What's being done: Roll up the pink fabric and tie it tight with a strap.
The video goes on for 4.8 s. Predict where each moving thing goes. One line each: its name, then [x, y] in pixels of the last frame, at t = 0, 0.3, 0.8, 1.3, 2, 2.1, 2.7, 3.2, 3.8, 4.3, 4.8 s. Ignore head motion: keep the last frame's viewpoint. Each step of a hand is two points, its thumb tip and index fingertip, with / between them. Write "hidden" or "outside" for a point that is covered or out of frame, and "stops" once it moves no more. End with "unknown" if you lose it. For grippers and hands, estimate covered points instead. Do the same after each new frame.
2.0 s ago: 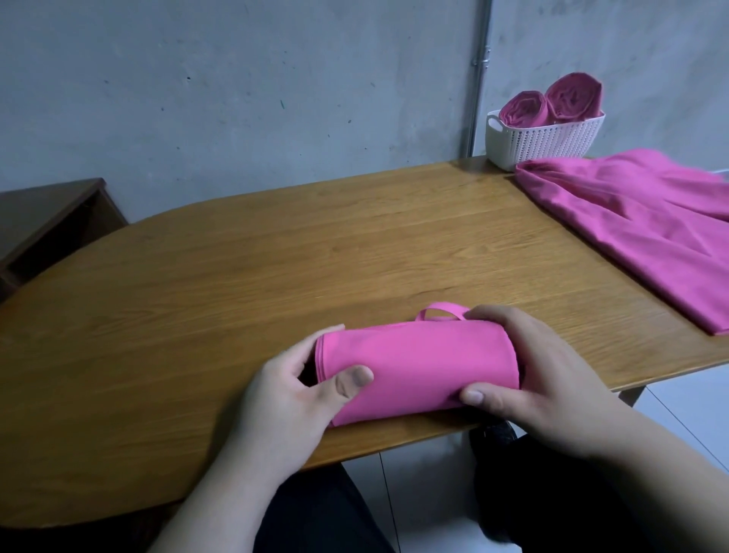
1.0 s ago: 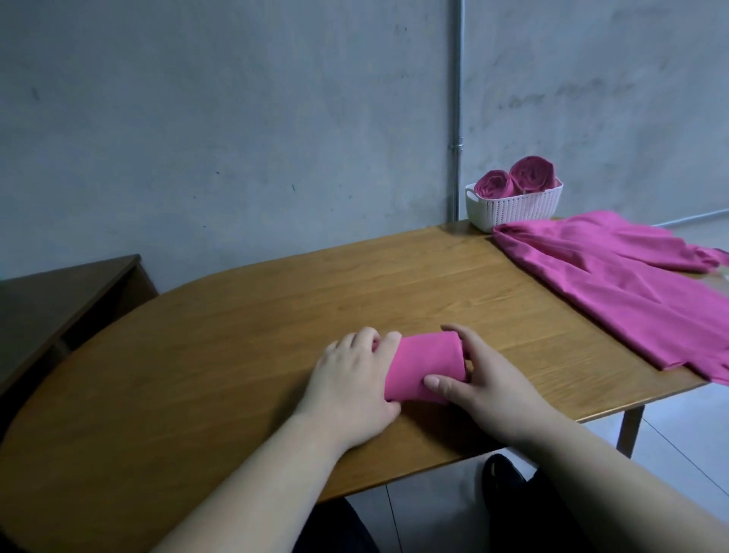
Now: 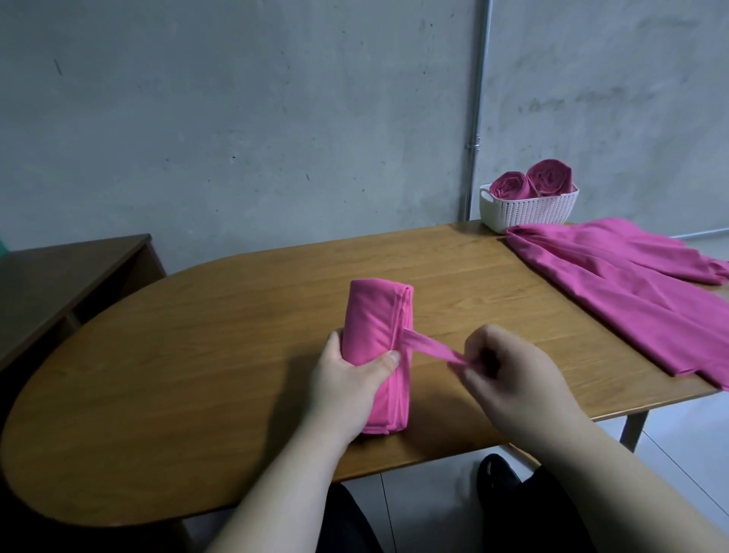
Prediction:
rolled pink fabric with strap: [378, 356] [385, 355] [374, 351] [389, 351] [408, 400] [412, 405] [404, 418] [425, 381] [444, 331] [440, 351] [435, 367]
left hand: [397, 349]/[364, 332] [414, 346]/[368, 326] [396, 344]/[362, 328] [416, 352]/[371, 314] [392, 335]/[396, 353] [424, 329]/[410, 361] [424, 343]/[419, 368] [390, 328]/[412, 347] [420, 367]/[419, 378] [421, 380]/[412, 347] [435, 393]/[420, 323]
right hand: [457, 367]/[475, 366] [491, 273]/[502, 314] [479, 305]/[448, 329] [440, 289]/[431, 304] [418, 356]/[425, 350] [416, 364]/[423, 353] [413, 388]/[419, 353] [436, 361]/[458, 346] [487, 309]/[482, 327] [472, 327]/[466, 350] [450, 313]/[443, 315]

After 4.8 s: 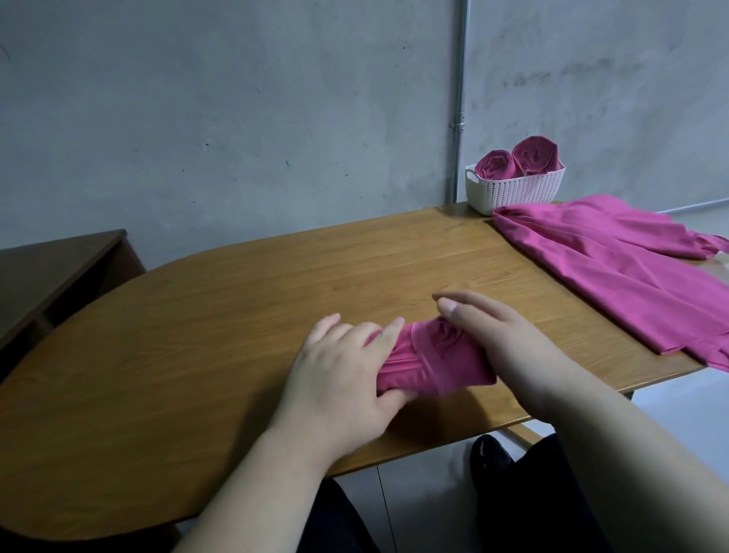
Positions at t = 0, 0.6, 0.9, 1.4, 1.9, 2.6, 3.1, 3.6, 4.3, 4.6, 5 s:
rolled pink fabric with strap: [417, 359] [427, 350] [427, 334] [435, 344] [425, 343] [412, 340] [412, 341] [418, 331] [420, 327] stops
left hand: [418, 385]/[402, 314] [418, 352]/[407, 341] [449, 337]/[437, 348] [412, 325]/[404, 340] [418, 332]/[410, 348] [410, 341]/[407, 357] [391, 323]/[389, 342] [416, 340]/[416, 354] [426, 344]/[415, 354] [423, 343]/[421, 359] [420, 350]/[402, 333]
right hand: [430, 303]/[424, 304] [456, 307]/[464, 332] [465, 306]/[471, 335] [470, 301]/[473, 331] [457, 304]/[447, 320] [442, 312]/[438, 326] [440, 315]/[447, 306] [443, 305]/[443, 323] [457, 291]/[452, 324] [462, 289]/[457, 331] [459, 287]/[455, 340]

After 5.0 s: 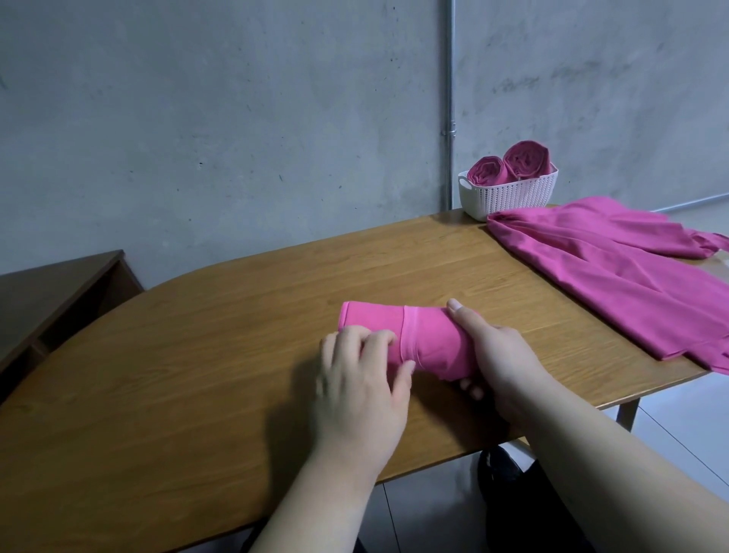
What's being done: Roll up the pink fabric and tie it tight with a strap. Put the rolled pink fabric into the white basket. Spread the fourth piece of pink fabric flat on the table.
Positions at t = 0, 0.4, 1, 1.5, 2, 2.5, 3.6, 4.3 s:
rolled pink fabric with strap: [410, 339] [415, 330] [440, 286] [459, 137] [492, 143] [501, 144] [484, 64] [484, 64]
large pink fabric sheet: [614, 270] [614, 270] [614, 270] [614, 270] [614, 270] [631, 268] [492, 342] [333, 250]
left hand: [412, 366]/[393, 348] [431, 356]/[412, 298] [428, 332]/[416, 271] [439, 168]/[440, 132] [468, 169]/[482, 152] [487, 159]/[484, 144] [396, 201]/[380, 195] [126, 132]/[142, 148]
right hand: [450, 299]/[449, 352] [432, 300]/[456, 333] [461, 252]/[479, 261] [509, 179]/[518, 173] [538, 185]/[540, 183] [541, 216]/[550, 213] [441, 221]/[456, 214] [347, 99]/[340, 67]

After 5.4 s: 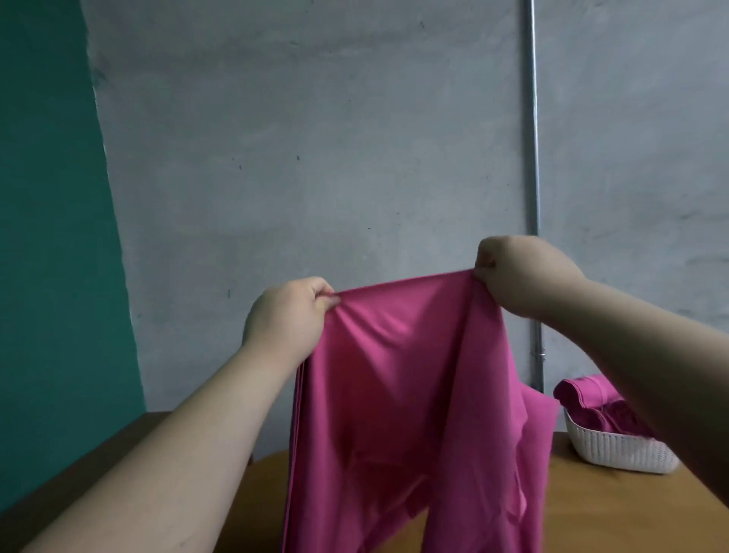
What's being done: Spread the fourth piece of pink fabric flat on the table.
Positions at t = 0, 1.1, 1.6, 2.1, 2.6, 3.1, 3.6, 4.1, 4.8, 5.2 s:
large pink fabric sheet: [416, 410] [434, 453] [417, 436] [375, 422] [388, 437] [388, 434] outside [384, 542] [381, 418] outside
left hand: [335, 293]/[331, 300] [398, 293]/[366, 307] [334, 317]/[333, 338] [359, 302]/[326, 316] [287, 310]/[299, 316] [293, 291]/[309, 297] [349, 533]/[349, 547] outside [311, 397]/[320, 377] outside
right hand: [482, 267]/[481, 273] [395, 290]/[405, 308] [414, 291]/[441, 311] [434, 241]/[441, 270] [445, 316]/[458, 325] [428, 304]/[433, 305] outside outside [451, 373]/[455, 380] outside

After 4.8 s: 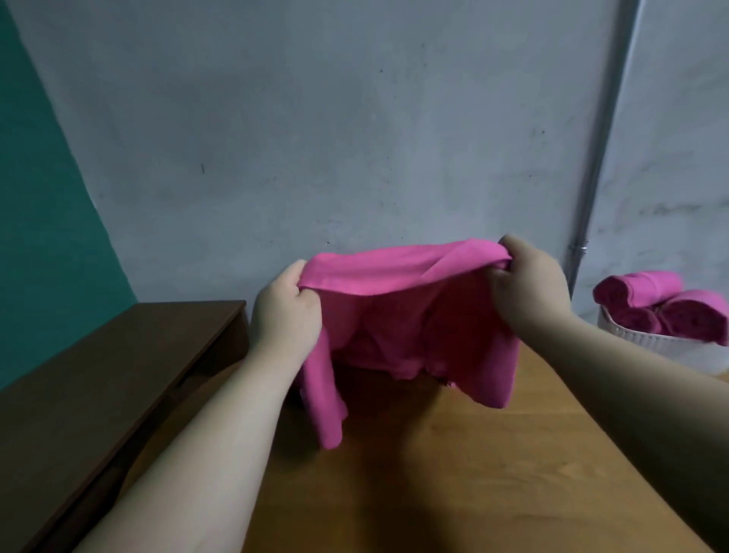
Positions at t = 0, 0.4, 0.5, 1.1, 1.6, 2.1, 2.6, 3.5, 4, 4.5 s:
large pink fabric sheet: [404, 319] [433, 517] outside [417, 507] [414, 390] [413, 395] [428, 465] [424, 459] [416, 410] [410, 425]
left hand: [302, 288]/[315, 264] outside/[360, 550] outside outside/[365, 463] [383, 373]/[359, 351] [371, 357]/[356, 338] [348, 448]/[334, 444] [450, 463]/[421, 421] [453, 419]/[449, 389] [481, 460]/[465, 424]
right hand: [495, 261]/[501, 270] outside outside [483, 513]/[490, 477] [445, 359]/[458, 344] [470, 344]/[477, 356] [530, 454]/[529, 434] [577, 481]/[580, 442] [598, 427]/[623, 427] [668, 492]/[699, 466]

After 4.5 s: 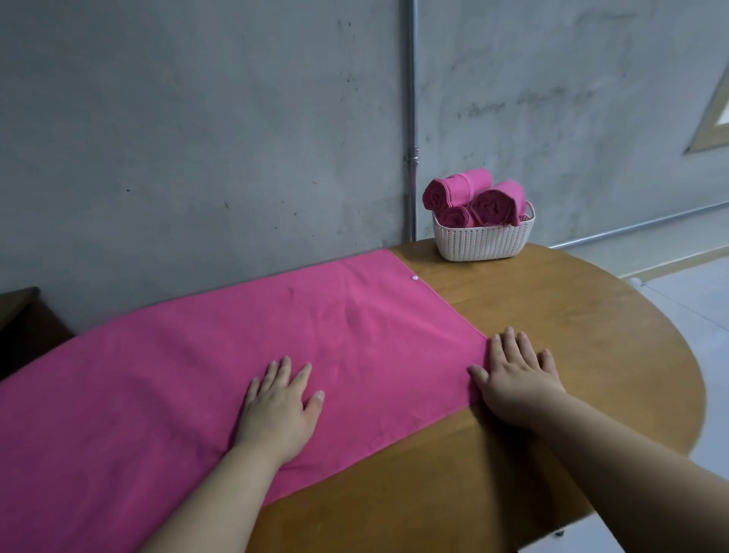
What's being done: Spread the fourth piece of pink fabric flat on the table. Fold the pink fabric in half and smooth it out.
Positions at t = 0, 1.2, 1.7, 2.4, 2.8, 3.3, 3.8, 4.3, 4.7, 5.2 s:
large pink fabric sheet: [239, 376] [285, 433] [285, 439] [254, 464] [258, 465] [257, 466] [256, 471] [266, 483] [254, 498] [236, 450]
left hand: [318, 387]/[306, 356] [176, 513]/[135, 475] outside/[75, 539] outside outside outside outside outside/[327, 515] outside [286, 470]/[267, 497]
right hand: [472, 360]/[496, 331] [412, 438]/[426, 382] [260, 513]/[280, 435] outside/[168, 497] outside/[169, 510] outside/[168, 511] [240, 552]/[234, 516] [562, 543]/[544, 425] [630, 506]/[595, 477] [576, 335]/[566, 334]

